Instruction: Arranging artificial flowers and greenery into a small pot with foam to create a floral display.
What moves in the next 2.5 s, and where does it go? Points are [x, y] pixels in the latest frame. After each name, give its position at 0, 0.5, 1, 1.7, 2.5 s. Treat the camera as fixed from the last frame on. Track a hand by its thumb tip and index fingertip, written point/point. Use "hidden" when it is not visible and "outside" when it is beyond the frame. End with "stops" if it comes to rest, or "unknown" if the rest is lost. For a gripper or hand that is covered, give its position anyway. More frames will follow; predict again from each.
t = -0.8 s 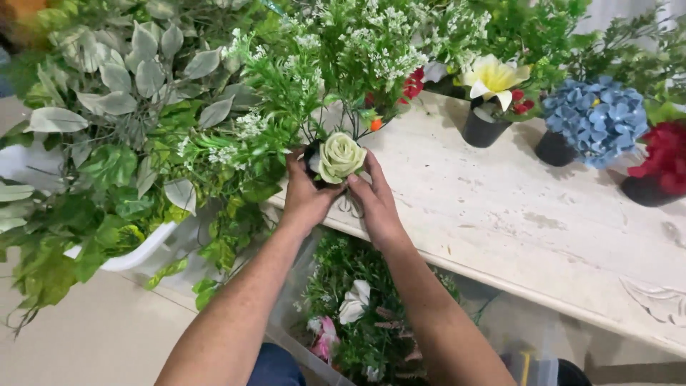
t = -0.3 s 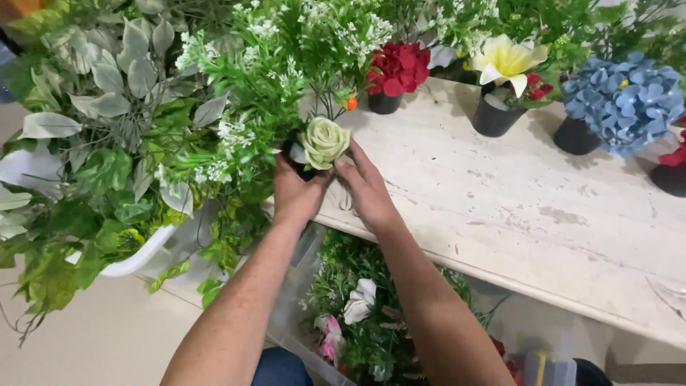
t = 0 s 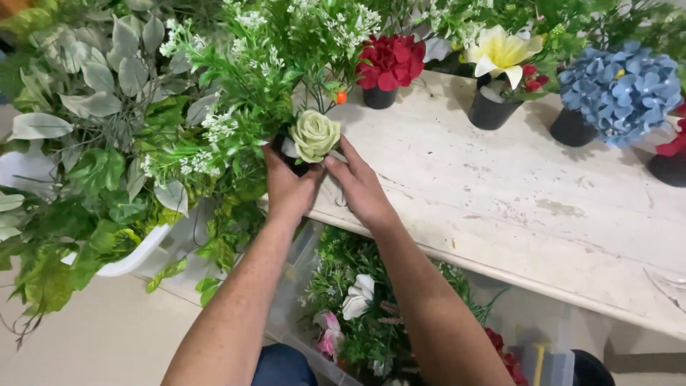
left hand: [322, 166]/[283, 139] [328, 168]/[287, 137] [328, 173]/[289, 144] [327, 173]/[287, 143] [329, 231]/[279, 182]
right hand: [326, 155]/[336, 130] [319, 159]/[337, 132] [319, 161]/[339, 132] [319, 167]/[338, 135] [349, 220]/[370, 186]

